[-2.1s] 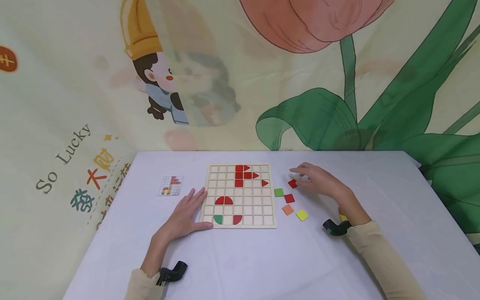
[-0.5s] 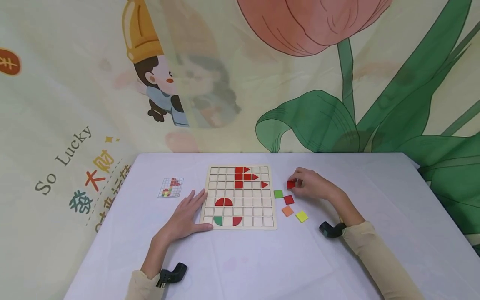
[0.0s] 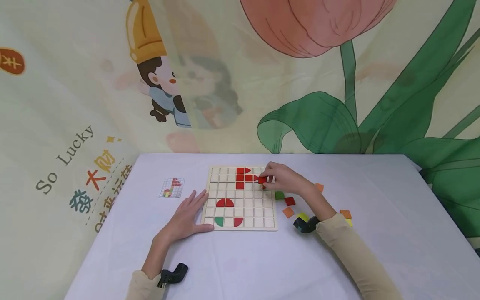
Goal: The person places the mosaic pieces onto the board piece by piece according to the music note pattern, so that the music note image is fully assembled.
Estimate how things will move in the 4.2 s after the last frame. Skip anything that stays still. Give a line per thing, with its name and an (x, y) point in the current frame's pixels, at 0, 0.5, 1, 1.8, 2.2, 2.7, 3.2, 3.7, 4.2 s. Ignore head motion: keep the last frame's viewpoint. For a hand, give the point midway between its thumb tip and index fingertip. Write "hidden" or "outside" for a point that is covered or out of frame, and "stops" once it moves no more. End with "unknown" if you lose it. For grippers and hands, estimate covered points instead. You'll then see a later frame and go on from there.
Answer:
red square tile: (262, 180) (249, 184) stops
red square tile: (289, 201) (289, 201) (289, 201) (289, 201) (289, 201) (290, 200) (273, 183) (259, 183) (259, 185)
right hand: (261, 184) (247, 188) (247, 188) (284, 198) (288, 204) (290, 205) (272, 187) (256, 187) (257, 189)

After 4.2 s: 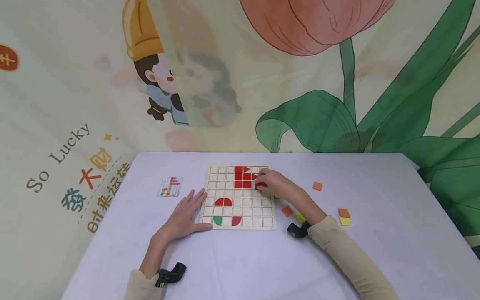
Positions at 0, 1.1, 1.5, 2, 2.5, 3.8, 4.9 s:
orange square tile: (317, 186) (317, 186) (317, 186) (317, 186) (317, 186) (316, 187) (239, 195)
right hand: (255, 188) (253, 188) (256, 185) (285, 166) (319, 181) (314, 192) (237, 198)

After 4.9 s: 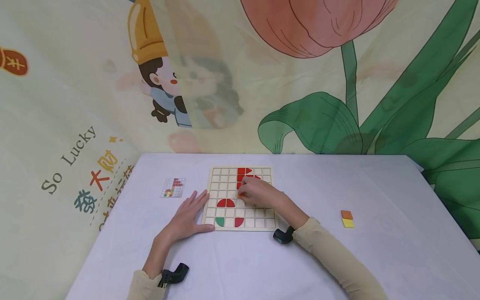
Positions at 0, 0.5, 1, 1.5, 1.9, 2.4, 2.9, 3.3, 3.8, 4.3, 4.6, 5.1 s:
green square tile: (281, 196) (281, 196) (281, 196) (281, 196) (281, 196) (280, 195) (278, 192) (243, 196) (240, 203) stops
right hand: (240, 199) (238, 198) (245, 194) (293, 198) (291, 199) (281, 201) (276, 196) (243, 201) (239, 207) (238, 208) (238, 208) (257, 203)

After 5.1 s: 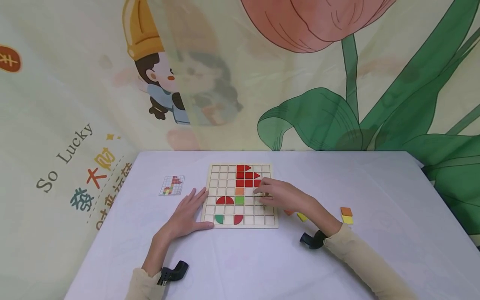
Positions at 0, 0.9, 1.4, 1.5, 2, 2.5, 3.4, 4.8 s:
orange square tile: (289, 212) (288, 209) (289, 209) (288, 209) (273, 209) (242, 210) stops
right hand: (256, 200) (289, 214) (289, 215) (288, 215) (272, 212) (238, 215) (237, 216) (295, 207)

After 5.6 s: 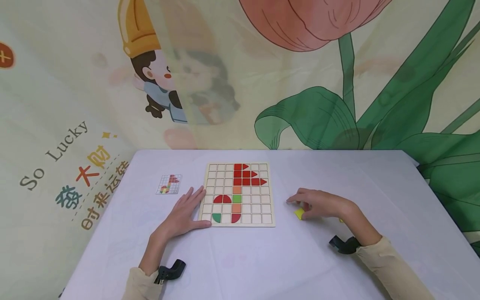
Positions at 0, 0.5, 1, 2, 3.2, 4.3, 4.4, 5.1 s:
yellow square tile: (299, 213) (299, 213) (300, 213) (277, 204) (225, 208) (226, 209) (224, 212) (224, 212)
right hand: (295, 212) (295, 214) (295, 213) (276, 210) (223, 213) (227, 217) (234, 216) (332, 213)

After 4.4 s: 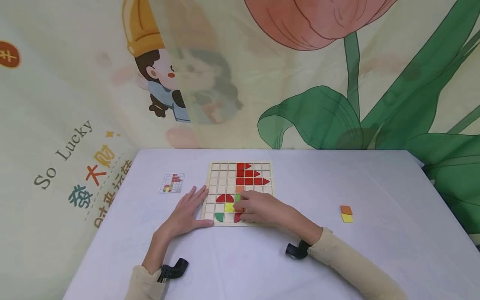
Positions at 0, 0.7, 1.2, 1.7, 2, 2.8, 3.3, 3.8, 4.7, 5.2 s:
orange square tile: (346, 210) (346, 210) (345, 219) (342, 209) (315, 205) (219, 211) stops
yellow square tile: (347, 218) (347, 218) (347, 218) (347, 218) (347, 218) (347, 218) (347, 218) (347, 218) (345, 225) (344, 228)
right hand: (237, 215) (335, 213) (342, 222) (340, 213) (312, 207) (215, 214) (214, 215) (212, 216) (306, 216) (335, 226)

